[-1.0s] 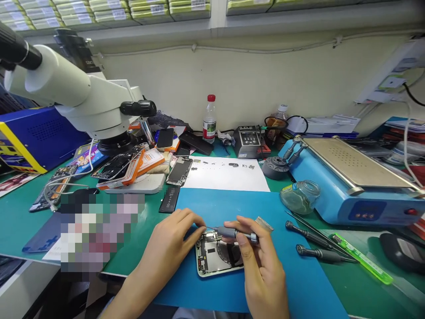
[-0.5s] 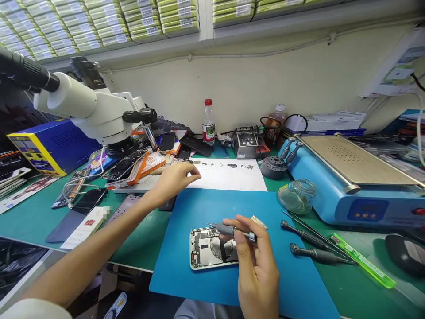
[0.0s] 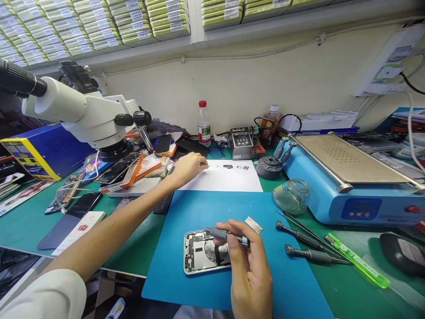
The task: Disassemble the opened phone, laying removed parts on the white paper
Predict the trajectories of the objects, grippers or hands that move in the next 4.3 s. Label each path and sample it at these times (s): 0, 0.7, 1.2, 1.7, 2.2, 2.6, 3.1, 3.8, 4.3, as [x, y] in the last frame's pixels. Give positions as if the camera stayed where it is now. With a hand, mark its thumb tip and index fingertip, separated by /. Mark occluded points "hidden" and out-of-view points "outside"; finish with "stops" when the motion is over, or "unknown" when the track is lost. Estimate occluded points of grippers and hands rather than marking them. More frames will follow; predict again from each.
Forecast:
dark grey precision screwdriver: [224, 235] [225, 235] [225, 235] [225, 235] [226, 235] [252, 246] [288, 240] [292, 245] [296, 249]
right hand: [233, 234]/[227, 223] [233, 233]/[227, 223] [233, 234]/[227, 223] [233, 234]/[228, 223] [235, 233]/[230, 222] [263, 238]/[274, 223] [299, 224]/[306, 211] [304, 230]/[304, 216] [308, 229]/[308, 213]

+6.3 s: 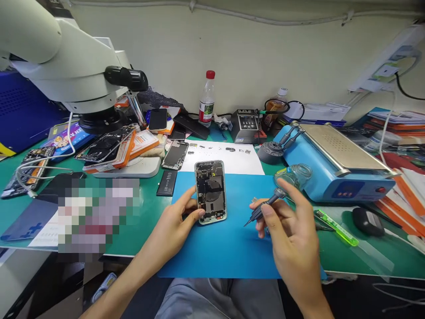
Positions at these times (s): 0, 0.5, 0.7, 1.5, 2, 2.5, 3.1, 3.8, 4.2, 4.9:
opened white phone chassis: [211, 191] [217, 208] [218, 211] [217, 213] [217, 211] [214, 210] [214, 210] [216, 210] stops
dark grey precision screwdriver: [264, 207] [300, 203] [295, 204] [288, 211] [288, 211] [288, 211] [288, 211] [288, 211] [288, 211] [288, 219]
thin dark metal tweezers: hidden hidden hidden [298, 203] [293, 191] [232, 239] [228, 239] [233, 240] [312, 207] [281, 194]
left hand: [204, 208]/[204, 186] [208, 215]/[209, 187] [208, 221]/[215, 194] [212, 243]/[205, 235] [207, 240]/[214, 238] [203, 247]/[211, 241] [204, 245]/[211, 240] [201, 247]/[213, 239] [197, 251]/[214, 239] [205, 240]/[217, 234]
right hand: [264, 204]/[275, 181] [288, 200]/[284, 187] [289, 201]/[282, 197] [297, 197]/[294, 204] [281, 191]/[271, 188] [229, 237]/[231, 246] [228, 236]/[232, 247] [230, 238]/[230, 249] [307, 209]/[297, 200] [297, 213]/[281, 204]

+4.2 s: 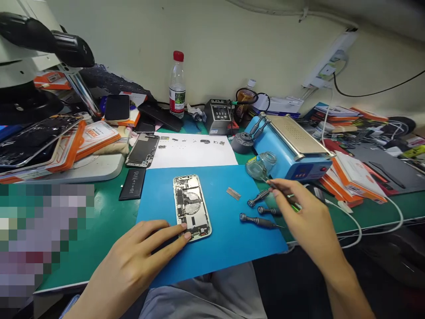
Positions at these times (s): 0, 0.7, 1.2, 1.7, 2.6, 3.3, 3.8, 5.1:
opened white phone chassis: [192, 207] [192, 207] [193, 200] [192, 198] [191, 196] [191, 197] stops
dark grey precision screwdriver: [260, 197] [258, 202] [248, 196] [197, 214] [186, 215] [182, 220] [185, 221] [196, 216]
thin dark metal tweezers: [278, 189] [259, 180] stops
left hand: [171, 252]/[190, 235] [180, 238]/[192, 229] [179, 230]/[191, 223] [179, 228]/[189, 222] [181, 228]/[187, 222] [181, 228]/[185, 223] [181, 228]/[188, 221] [161, 205]/[163, 224]
right hand: [274, 191]/[265, 184] [266, 196]/[252, 189] [239, 196]/[263, 165] [191, 223]/[196, 196] [191, 221]/[183, 199] [188, 226]/[171, 212] [196, 227]/[180, 208] [193, 219]/[192, 199]

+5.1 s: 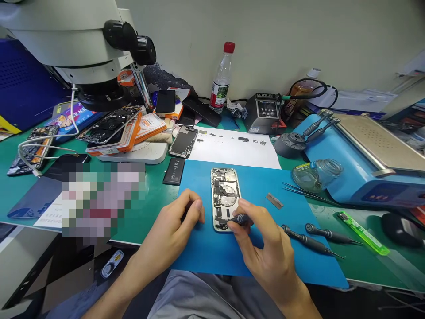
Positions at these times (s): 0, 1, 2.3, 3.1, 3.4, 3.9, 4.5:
dark grey precision screwdriver: [240, 219] [243, 228] stops
left hand: [201, 198]/[201, 217] [218, 146]/[214, 137] [229, 153]/[227, 144] [214, 159]/[211, 150] [213, 159]/[210, 150] [216, 146]/[214, 138] [213, 144]/[210, 136]
right hand: [233, 221]/[242, 200] [243, 230]/[236, 211] [237, 230]/[238, 211] stops

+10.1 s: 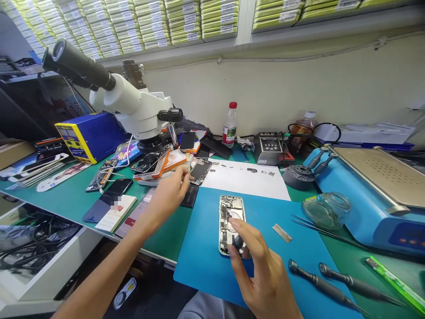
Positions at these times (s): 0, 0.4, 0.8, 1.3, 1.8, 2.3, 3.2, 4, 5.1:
dark grey precision screwdriver: [238, 242] [237, 242] [236, 241] [236, 241] [237, 240] [236, 240] [235, 240] [245, 236] [265, 231]
left hand: [189, 175]/[192, 177] [197, 206]/[201, 205] [199, 189]/[200, 194] [203, 190]/[203, 192] [202, 189]/[203, 192] [200, 187]/[203, 190] [201, 190]/[202, 192] [203, 192]/[204, 194] [210, 189]/[208, 191]
right hand: [233, 247]/[230, 223] [232, 248]/[230, 225] [233, 245]/[229, 224] [233, 247]/[230, 225] [232, 246]/[230, 223] [231, 247]/[229, 223] [241, 247]/[230, 220] [243, 239]/[247, 213] [264, 228]/[277, 210]

